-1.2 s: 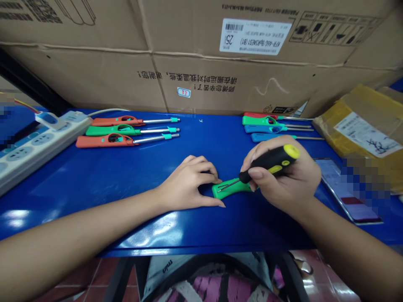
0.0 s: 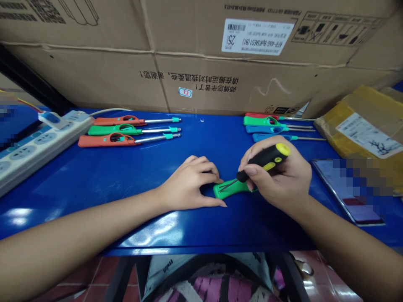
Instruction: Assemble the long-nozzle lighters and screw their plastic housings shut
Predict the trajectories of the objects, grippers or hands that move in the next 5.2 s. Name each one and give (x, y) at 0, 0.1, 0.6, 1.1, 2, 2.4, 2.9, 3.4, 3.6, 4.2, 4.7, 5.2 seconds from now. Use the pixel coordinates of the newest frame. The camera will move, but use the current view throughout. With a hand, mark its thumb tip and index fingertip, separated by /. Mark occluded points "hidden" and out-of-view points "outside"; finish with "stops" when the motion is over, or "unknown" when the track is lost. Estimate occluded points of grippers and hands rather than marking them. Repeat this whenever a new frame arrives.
black and yellow screwdriver: (257, 165) (255, 166) (240, 167) (241, 161) (237, 166) (239, 166) (247, 167) (238, 166) (245, 171) (231, 176) (239, 171) (234, 175)
green long-nozzle lighter: (238, 187) (238, 187) (241, 186) (240, 186) (239, 187) (240, 186) (238, 188) (241, 185) (230, 190) (236, 187) (231, 189) (243, 180)
left hand: (226, 209)/(222, 186) (226, 209)/(221, 186) (226, 209)/(222, 186) (226, 210)/(221, 186) (226, 205)/(222, 186) (227, 205)/(222, 186) (226, 205)/(221, 185) (226, 205)/(221, 186) (227, 205)/(222, 185) (226, 203)/(223, 185) stops
right hand: (239, 169)/(250, 161) (237, 170)/(250, 161) (241, 173)/(214, 145) (232, 168)/(225, 137) (233, 181)/(213, 144) (246, 171)/(217, 138) (237, 174)/(232, 146) (245, 174)/(217, 146) (233, 188)/(226, 155) (240, 180)/(211, 161) (232, 185)/(233, 163) (232, 187)/(221, 170)

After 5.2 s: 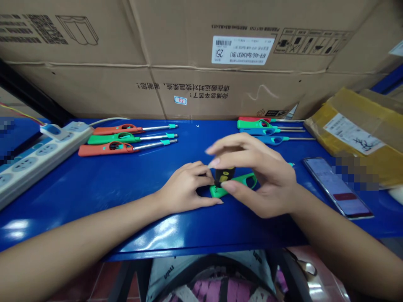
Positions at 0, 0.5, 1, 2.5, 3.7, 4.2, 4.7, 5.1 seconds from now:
black and yellow screwdriver: (223, 175) (222, 172) (225, 171) (225, 147) (222, 146) stops
green long-nozzle lighter: (238, 180) (231, 186) (228, 190) (217, 187) (200, 162) (206, 170) (206, 174) (206, 168)
left hand: (222, 202)/(216, 189) (223, 201)/(216, 187) (222, 200)/(216, 186) (207, 192)/(213, 181) (195, 172)/(199, 156) (203, 180)/(208, 166) (205, 184)/(208, 171) (206, 180)/(208, 167)
right hand: (222, 187)/(211, 171) (227, 179)/(210, 165) (222, 185)/(220, 163) (233, 151)/(228, 148) (236, 160)/(231, 158) (228, 167)/(223, 167) (226, 171)/(224, 172) (225, 172)/(219, 165)

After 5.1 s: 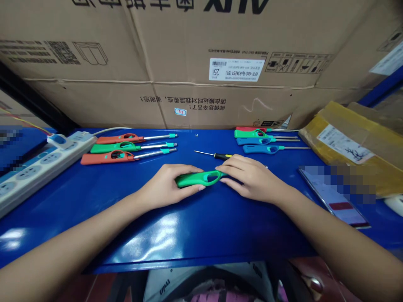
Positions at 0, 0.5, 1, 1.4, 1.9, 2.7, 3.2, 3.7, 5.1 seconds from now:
green long-nozzle lighter: (203, 178) (206, 183) (208, 176) (235, 151) (251, 137) (247, 136) (255, 134) stops
orange lighter body: (111, 158) (111, 158) (111, 158) (111, 158) (111, 158) (99, 158) (124, 191) (193, 187) hidden
lighter mechanism with metal nozzle and teal trigger: hidden hidden hidden hidden hidden hidden hidden (203, 185) (272, 189)
left hand: (203, 189)/(206, 176) (208, 190)/(214, 182) (207, 183)/(208, 175) (196, 175)/(196, 162) (192, 168)/(193, 164) (138, 161)/(138, 158) (147, 183)/(155, 186) (197, 198)/(209, 175) (209, 182)/(216, 194)
right hand: (221, 181)/(216, 174) (219, 185)/(210, 181) (215, 184)/(207, 172) (237, 155)/(231, 147) (259, 144)/(248, 136) (244, 146)/(246, 134) (225, 167)/(217, 155) (228, 190)/(227, 191) (214, 183)/(214, 187)

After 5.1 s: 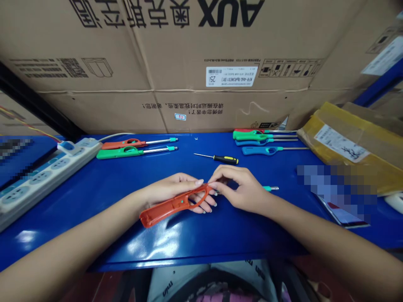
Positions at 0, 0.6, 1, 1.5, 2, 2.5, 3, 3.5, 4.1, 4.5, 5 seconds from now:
orange lighter body: hidden (209, 189) (209, 189) (210, 192) (210, 190) (212, 197) stops
orange lighter housing cover: (176, 205) (208, 168) stops
lighter mechanism with metal nozzle and teal trigger: (267, 188) (267, 188) (219, 188) (216, 186) (216, 178) (218, 180) (221, 178) (220, 177) (220, 177) (217, 178) (220, 172)
left hand: (207, 183)/(214, 194) (191, 172)/(190, 169) (198, 196)/(200, 187) (201, 193)/(202, 192) (199, 183)/(199, 176) (202, 203)/(199, 194) (195, 179)/(195, 176) (192, 174)/(192, 172) (193, 171)/(194, 168) (197, 179)/(200, 175) (199, 179)/(203, 175)
right hand: (212, 184)/(212, 188) (231, 164)/(230, 164) (231, 199)/(235, 195) (227, 185)/(233, 187) (224, 181)/(226, 178) (225, 177)/(230, 182) (237, 183)/(244, 179) (234, 170)/(233, 169) (225, 171)/(228, 175) (221, 177)/(224, 175) (220, 172)/(221, 171)

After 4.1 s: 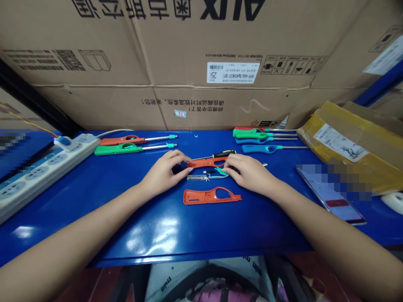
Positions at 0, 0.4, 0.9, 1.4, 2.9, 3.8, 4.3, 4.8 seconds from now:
lighter mechanism with metal nozzle and teal trigger: (219, 174) (217, 175) (219, 170) (216, 174) (214, 179) (220, 174) (217, 184) (215, 184)
left hand: (192, 168)/(194, 165) (197, 176)/(200, 173) (199, 176)/(203, 172) (207, 174)/(210, 172) (206, 180)/(211, 177) (200, 183)/(206, 178) (193, 197)/(207, 195) (196, 199)/(207, 195)
right hand: (224, 168)/(228, 172) (220, 174)/(224, 173) (219, 169)/(221, 168) (216, 175)/(216, 176) (215, 181)/(214, 182) (218, 172)/(218, 166) (216, 185)/(215, 179) (213, 186)/(213, 180)

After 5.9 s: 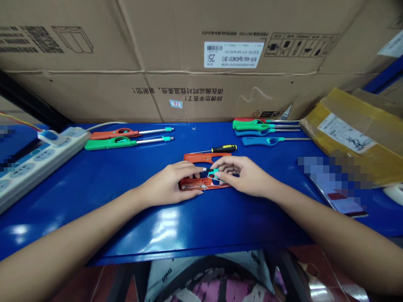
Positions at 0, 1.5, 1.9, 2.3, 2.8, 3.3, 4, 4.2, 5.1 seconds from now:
lighter mechanism with metal nozzle and teal trigger: (214, 175) (214, 175) (215, 179) (215, 180) (215, 182) (215, 182) (215, 183) (216, 183) (224, 180)
left hand: (200, 191)/(207, 173) (200, 189)/(211, 187) (201, 191)/(203, 179) (201, 191)/(209, 182) (202, 191)/(211, 184) (202, 192)/(211, 184) (204, 193)/(214, 179) (204, 192)/(212, 184) (205, 192)/(210, 178)
right hand: (214, 176)/(212, 173) (218, 175)/(212, 173) (218, 178)/(213, 179) (217, 178)/(210, 180) (217, 179)/(215, 182) (213, 177)/(213, 181) (214, 178)/(215, 182) (214, 178)/(215, 183) (219, 173)/(221, 175)

